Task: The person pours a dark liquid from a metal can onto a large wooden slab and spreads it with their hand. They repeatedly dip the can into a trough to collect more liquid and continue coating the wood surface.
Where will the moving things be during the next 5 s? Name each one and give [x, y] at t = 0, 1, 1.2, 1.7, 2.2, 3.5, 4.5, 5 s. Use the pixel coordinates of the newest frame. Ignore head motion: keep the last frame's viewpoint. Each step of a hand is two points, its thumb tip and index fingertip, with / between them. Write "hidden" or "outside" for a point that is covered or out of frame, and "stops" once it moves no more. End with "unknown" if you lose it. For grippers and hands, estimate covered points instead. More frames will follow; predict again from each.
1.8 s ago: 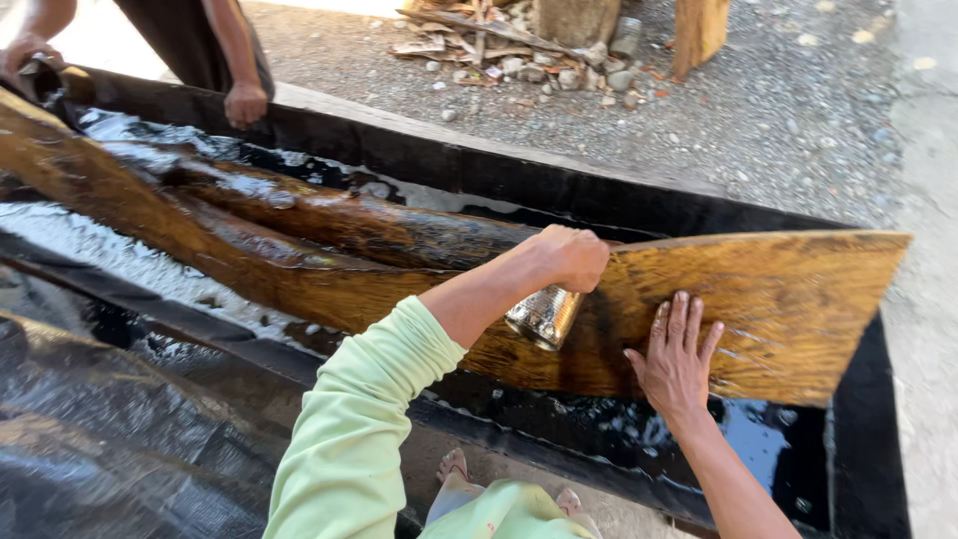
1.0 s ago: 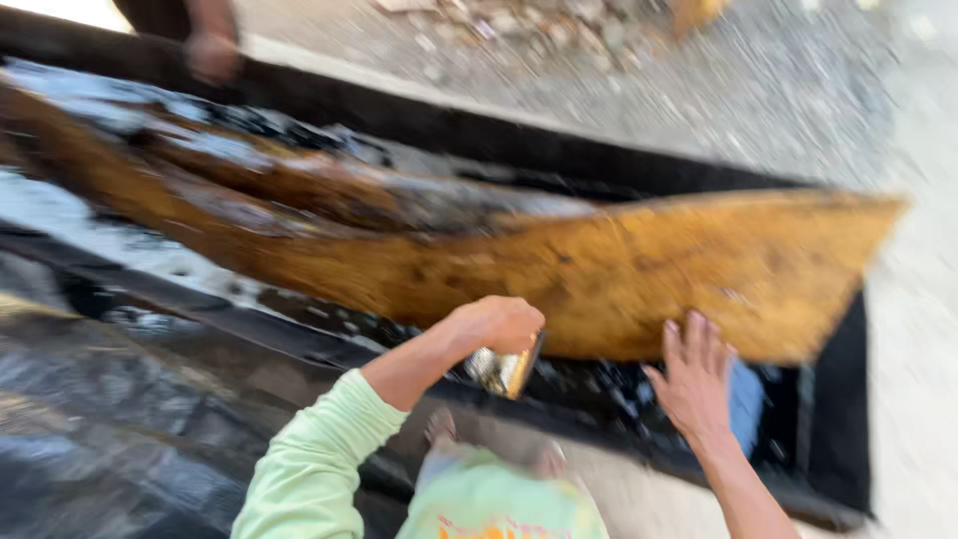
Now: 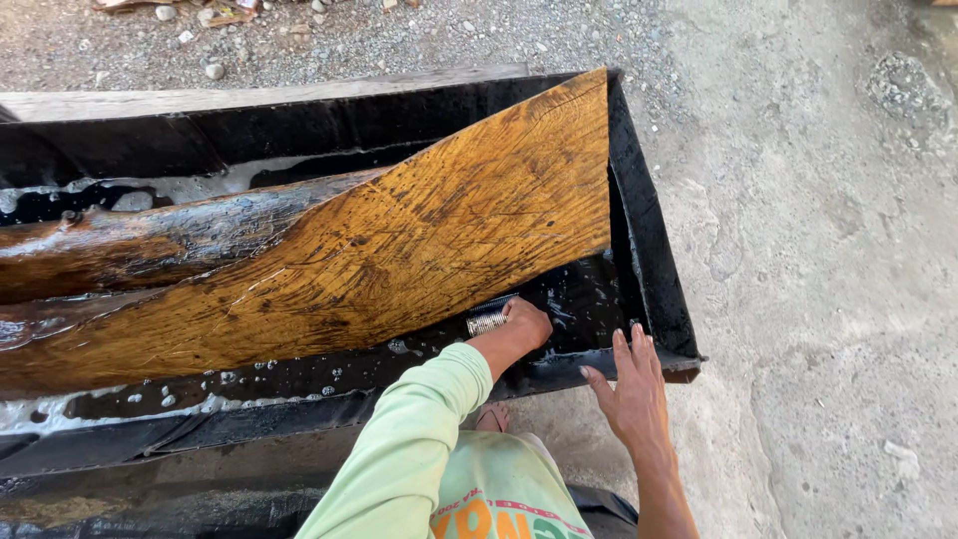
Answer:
shiny metal can: [489, 322] [421, 292] [307, 291] [109, 364] [37, 383] outside [92, 395] [195, 341]
left hand: [533, 336]/[532, 332] [409, 312]/[415, 306] [301, 312]/[305, 305] [104, 376]/[108, 372] [33, 384]/[33, 381] outside [106, 353]/[113, 356] [216, 298]/[227, 290]
right hand: [588, 369]/[622, 329] [499, 289]/[509, 238] [418, 287]/[409, 235] [228, 340]/[190, 305] [197, 347]/[157, 305] [212, 349]/[167, 306] [213, 330]/[169, 304] [292, 333]/[274, 296]

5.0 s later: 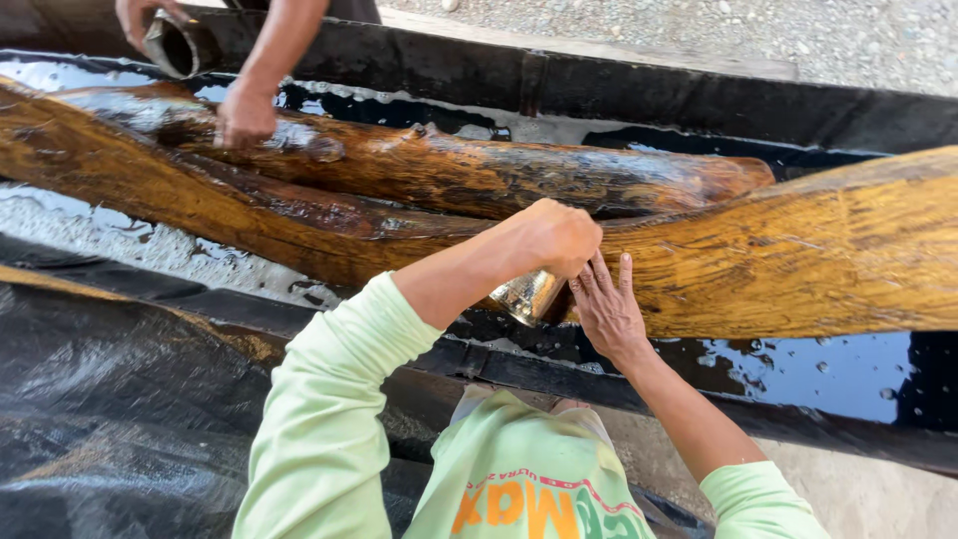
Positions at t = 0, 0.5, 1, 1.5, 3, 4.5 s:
shiny metal can: [530, 292] [563, 293] [669, 340] [749, 358] [752, 339] [635, 265]
left hand: [569, 260]/[570, 253] [605, 258]/[597, 257] [723, 384]/[718, 381] [809, 399]/[805, 397] [725, 361]/[732, 353] [653, 253]/[635, 249]
right hand: [577, 306]/[572, 265] [648, 316]/[666, 267] [802, 374]/[868, 354] [925, 491]/outside [785, 392]/[850, 378] [648, 293]/[697, 245]

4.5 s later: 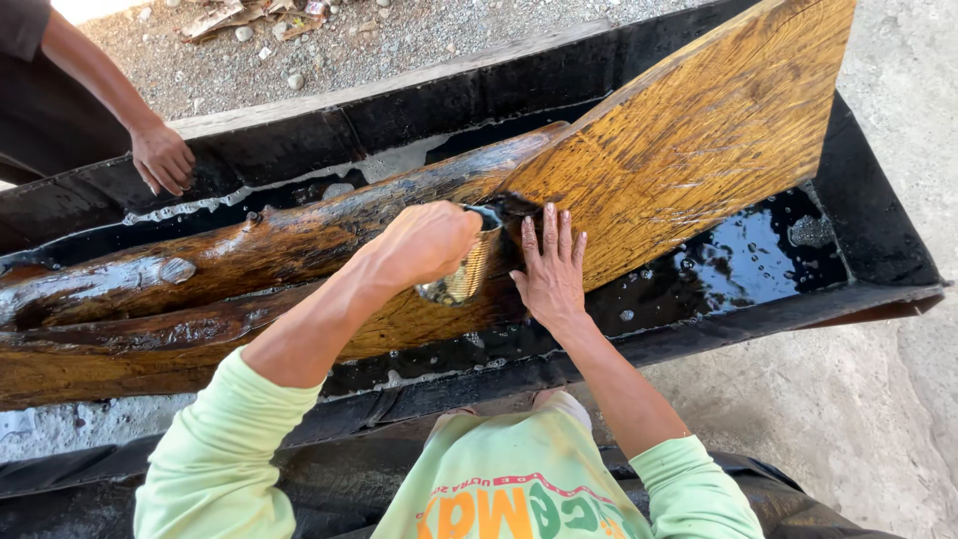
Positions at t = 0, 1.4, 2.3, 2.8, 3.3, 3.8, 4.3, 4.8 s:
shiny metal can: [461, 258] [625, 181] [383, 350] [276, 389] [219, 406] [443, 326] [668, 282] [665, 268]
left hand: [470, 241]/[456, 244] [638, 143]/[637, 146] [387, 318]/[381, 323] [276, 345]/[273, 350] [223, 352]/[224, 353] [435, 350]/[439, 346] [721, 304]/[718, 306] [724, 280]/[717, 282]
right hand: [513, 273]/[527, 214] [570, 270]/[609, 215] [485, 297]/[489, 242] [458, 297]/[448, 244] [462, 301]/[456, 242] [599, 317]/[638, 273] [804, 321]/[878, 298] [807, 330]/[873, 304]

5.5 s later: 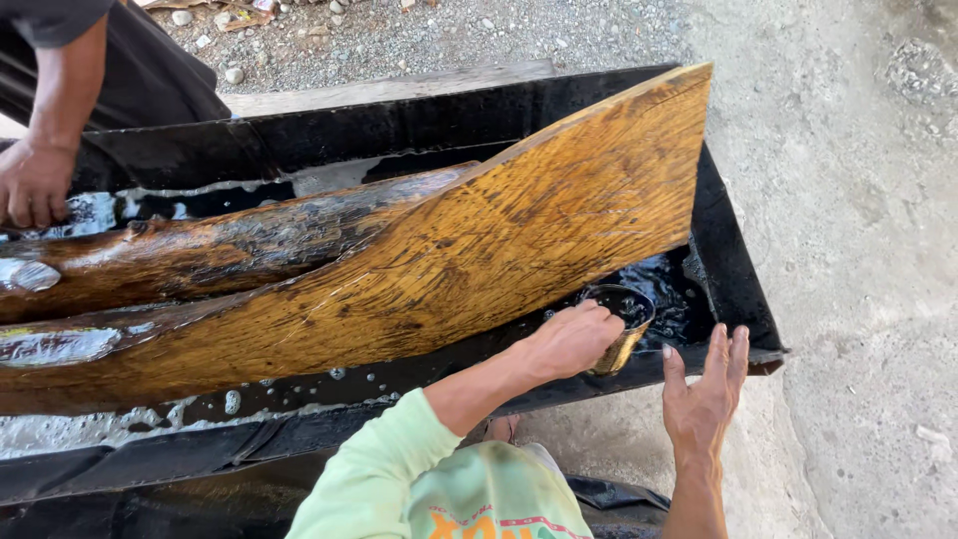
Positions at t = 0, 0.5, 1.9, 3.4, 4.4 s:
shiny metal can: [615, 326] [377, 337] [429, 249] [292, 367] [63, 427]
left hand: [601, 340]/[605, 334] [372, 349]/[376, 343] [441, 217]/[434, 219] [302, 330]/[299, 332] [68, 372]/[73, 369]
right hand: [668, 351]/[721, 325] [464, 307]/[478, 254] [501, 266]/[518, 204] [419, 315]/[407, 258] [404, 287]/[384, 224]

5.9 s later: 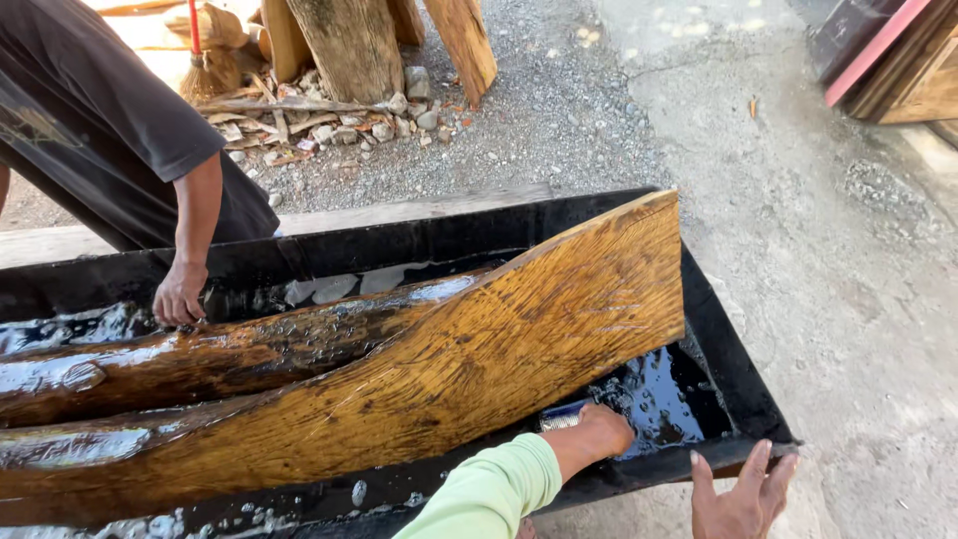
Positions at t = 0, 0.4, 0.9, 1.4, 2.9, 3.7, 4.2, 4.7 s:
shiny metal can: [563, 416] [564, 414] [563, 413] [626, 422] [185, 378] [379, 311] [422, 279] [255, 389]
left hand: [619, 440]/[618, 437] [613, 437]/[611, 433] [612, 424]/[612, 419] [612, 443]/[619, 439] [186, 372]/[191, 378] [381, 305]/[375, 310] [418, 285]/[417, 289] [238, 397]/[250, 383]
right hand: [694, 458]/[767, 440] [691, 470]/[763, 455] [691, 471]/[762, 457] [682, 450]/[755, 433] [513, 463]/[565, 423] [573, 484]/[635, 457] [585, 492]/[648, 465] [435, 444]/[445, 389]

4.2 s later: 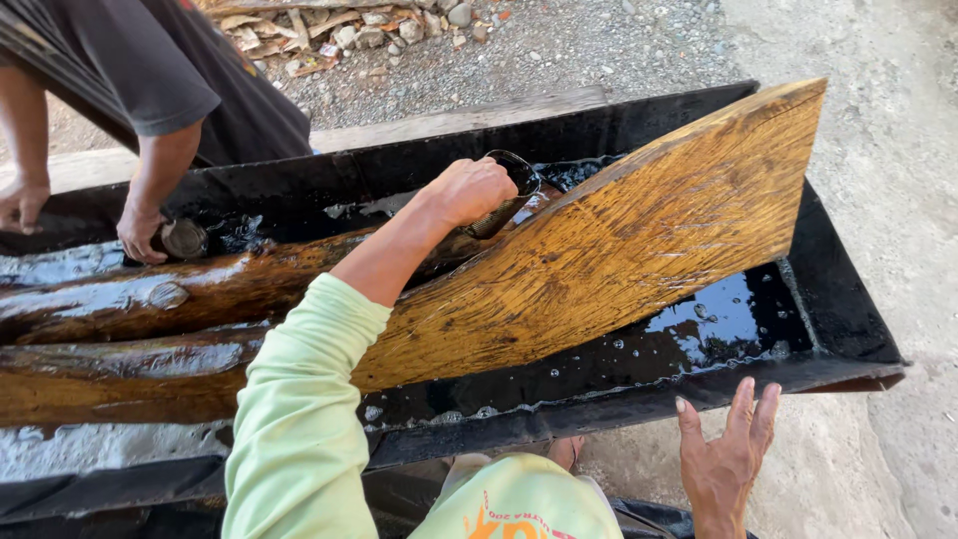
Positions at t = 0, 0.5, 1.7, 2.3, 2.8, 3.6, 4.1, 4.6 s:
shiny metal can: [501, 192] [347, 307] [519, 257] [517, 275] [505, 370] [627, 342] [634, 339] [639, 339]
left hand: [497, 198]/[496, 202] [332, 315]/[341, 301] [563, 221]/[557, 222] [553, 239]/[545, 247] [498, 369]/[506, 369] [679, 352]/[674, 357] [687, 347]/[683, 349] [684, 354]/[679, 352]
right hand: [680, 407]/[750, 383] [518, 359]/[527, 306] [552, 291]/[573, 232] [571, 318]/[599, 264] [628, 365]/[667, 326] [799, 435]/[858, 425] [807, 432]/[867, 422] [785, 421]/[841, 404]

